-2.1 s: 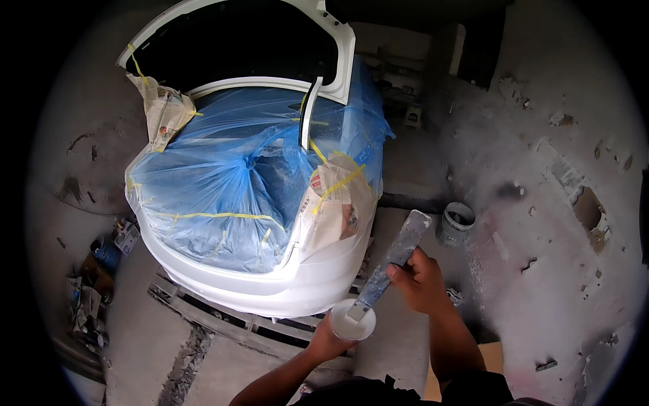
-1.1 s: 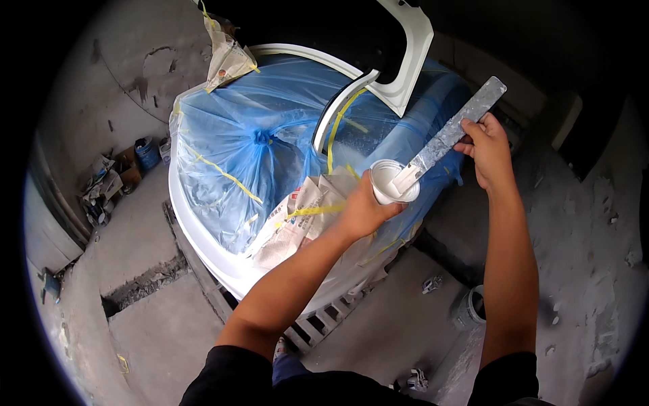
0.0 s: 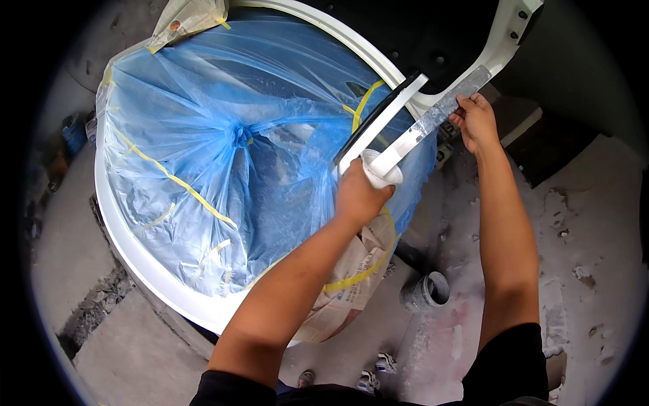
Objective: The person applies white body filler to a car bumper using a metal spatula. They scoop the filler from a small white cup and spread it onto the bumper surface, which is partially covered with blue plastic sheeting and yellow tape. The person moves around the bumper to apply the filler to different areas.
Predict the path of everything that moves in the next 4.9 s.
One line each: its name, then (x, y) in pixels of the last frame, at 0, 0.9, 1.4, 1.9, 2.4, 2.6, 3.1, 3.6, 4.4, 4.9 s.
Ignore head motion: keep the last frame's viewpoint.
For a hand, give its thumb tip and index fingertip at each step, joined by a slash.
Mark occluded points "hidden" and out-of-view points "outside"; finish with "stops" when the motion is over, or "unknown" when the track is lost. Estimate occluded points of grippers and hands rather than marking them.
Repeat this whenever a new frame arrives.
small white cup: (380, 170) (385, 168) (386, 171) (381, 170) (379, 181) (378, 188) (376, 183) (376, 180) (370, 178) (364, 186)
long flat metal spatula: (431, 120) (432, 111) (434, 113) (439, 130) (438, 140) (436, 150) (437, 145) (434, 131) (435, 136) (457, 134)
left hand: (392, 187)/(367, 166) (392, 189)/(367, 166) (393, 189)/(368, 166) (391, 197)/(362, 161) (387, 206)/(370, 174) (384, 209)/(373, 179) (384, 202)/(369, 175) (383, 198)/(368, 173) (378, 199)/(363, 167) (373, 215)/(362, 173)
right hand: (458, 94)/(456, 95) (458, 75)/(459, 79) (459, 78)/(459, 81) (465, 113)/(462, 111) (455, 122)/(457, 124) (453, 136)/(455, 140) (467, 123)/(468, 126) (469, 105)/(466, 108) (470, 114)/(468, 112) (484, 122)/(485, 119)

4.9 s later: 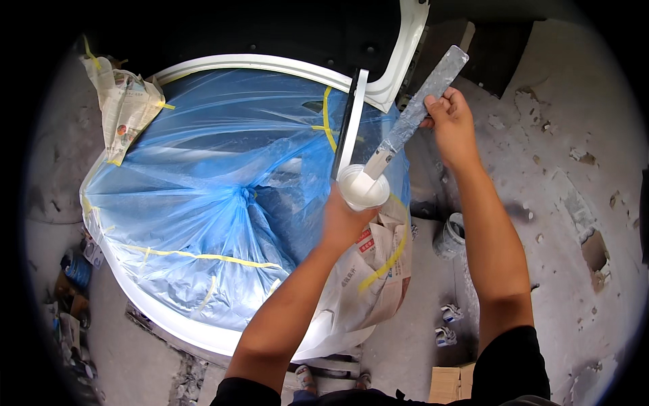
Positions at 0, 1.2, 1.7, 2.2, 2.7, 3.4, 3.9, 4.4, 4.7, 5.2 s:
small white cup: (363, 188) hidden hidden hidden hidden hidden hidden hidden hidden (49, 270)

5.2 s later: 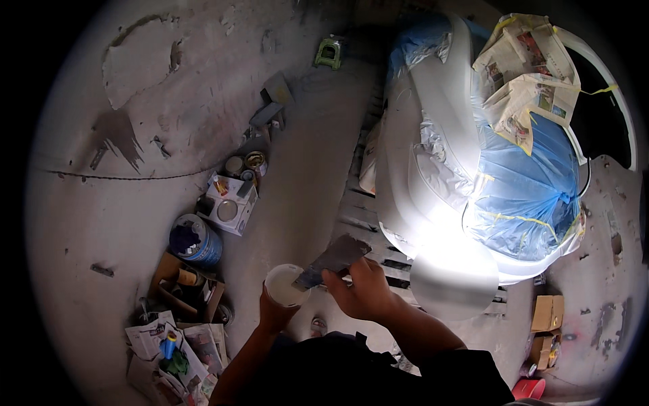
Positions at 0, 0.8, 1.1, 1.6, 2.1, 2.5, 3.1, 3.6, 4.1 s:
small white cup: (287, 286) (293, 165) (302, 128) (316, 89) (341, 67) (353, 69) (373, 86) (396, 100) (407, 109)
long flat metal spatula: (331, 264) (326, 106) (331, 84) (341, 51) (364, 41) (378, 45) (387, 68) (409, 99) (419, 132)
left hand: (302, 301)/(281, 275) (295, 179)/(297, 156) (304, 138)/(304, 122) (318, 95)/(319, 84) (337, 72)/(344, 64) (348, 73)/(358, 68) (365, 88)/(379, 86) (388, 102)/(401, 100) (400, 111)/(410, 108)
right hand: (323, 275)/(333, 261) (320, 110)/(329, 105) (327, 86)/(335, 84) (339, 52)/(344, 51) (361, 41)/(366, 41) (374, 46)/(380, 44) (386, 68)/(390, 69) (413, 98)/(418, 100) (423, 135)/(426, 136)

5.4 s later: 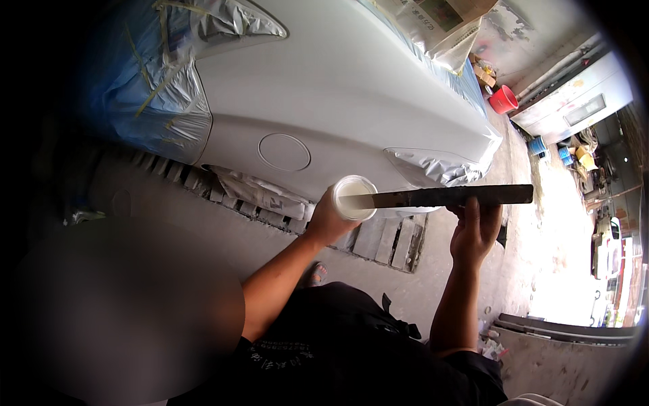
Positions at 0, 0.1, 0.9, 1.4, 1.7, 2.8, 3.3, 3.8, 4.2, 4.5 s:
small white cup: (355, 198) (344, 208) (219, 274) (299, 310) (395, 331) (523, 267) (545, 234) (551, 186) (542, 156) (539, 128)
long flat metal spatula: (441, 197) (432, 207) (212, 281) (336, 354) (457, 369) (564, 276) (576, 237) (574, 181) (566, 148) (560, 118)
left hand: (363, 218)/(352, 184) (352, 227)/(343, 194) (231, 291)/(219, 259) (304, 328)/(306, 299) (391, 346)/(403, 323) (521, 279)/(526, 267) (545, 245)/(548, 234) (551, 194)/(552, 186) (543, 162)/(542, 151) (540, 134)/(538, 124)
right hand: (473, 201)/(478, 189) (456, 211)/(467, 197) (216, 286)/(209, 278) (333, 352)/(332, 353) (451, 367)/(457, 367) (562, 277)/(566, 276) (575, 239)/(578, 240) (574, 184)/(576, 183) (565, 149)/(567, 147) (560, 120)/(562, 118)

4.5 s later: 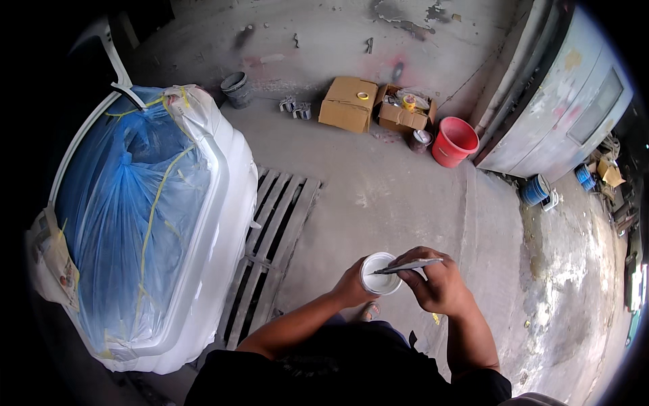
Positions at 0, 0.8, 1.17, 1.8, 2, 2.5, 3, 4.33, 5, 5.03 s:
small white cup: (381, 274) (344, 117) (333, 85) (304, 62) (290, 58) (263, 58) (240, 66) (208, 98) (203, 120) (203, 120)
long flat metal spatula: (408, 266) (360, 58) (349, 34) (315, 19) (295, 22) (260, 31) (232, 38) (191, 84) (189, 110) (188, 110)
left hand: (381, 292)/(379, 260) (346, 128)/(343, 110) (337, 91)/(330, 82) (310, 64)/(299, 60) (297, 60)/(285, 56) (270, 58)/(257, 60) (247, 64)/(235, 69) (212, 95)/(206, 101) (207, 119)/(202, 122) (206, 119)/(202, 122)
right hand: (407, 275)/(413, 267) (356, 61)/(357, 57) (345, 36)/(345, 36) (313, 21)/(312, 19) (296, 23)/(296, 21) (261, 31)/(258, 29) (232, 35)/(230, 36) (190, 82)/(187, 85) (185, 106)/(183, 108) (185, 107)/(183, 109)

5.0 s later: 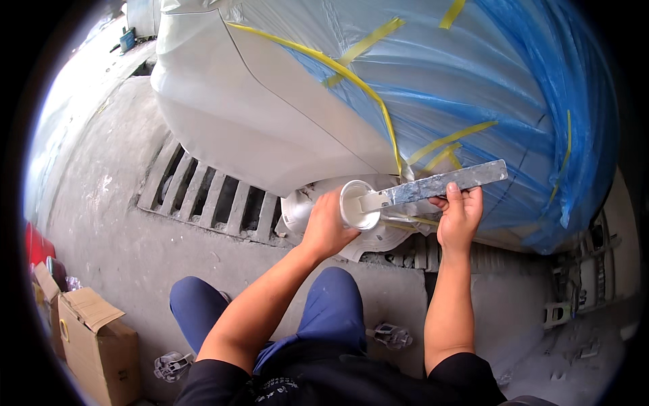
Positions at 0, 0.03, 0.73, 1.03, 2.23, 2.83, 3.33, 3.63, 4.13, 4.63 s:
small white cup: (359, 205) (359, 204) (363, 182) (366, 184) (326, 165) (281, 119) (279, 106) (279, 107) (285, 157) (303, 225)
long flat metal spatula: (433, 187) (433, 187) (443, 166) (445, 164) (412, 148) (375, 88) (377, 70) (379, 73) (389, 124) (402, 203)
left hand: (357, 224)/(350, 187) (357, 223)/(351, 187) (372, 200)/(353, 173) (374, 200)/(353, 174) (327, 187)/(306, 152) (292, 136)/(261, 113) (287, 123)/(263, 107) (292, 121)/(264, 109) (298, 173)/(275, 149) (315, 240)/(299, 209)
right hand: (456, 183)/(456, 177) (456, 183)/(456, 177) (493, 167)/(494, 155) (495, 165)/(495, 156) (449, 144)/(453, 132) (429, 80)/(429, 71) (436, 61)/(434, 57) (440, 72)/(439, 68) (440, 116)/(445, 103) (429, 204)/(435, 184)

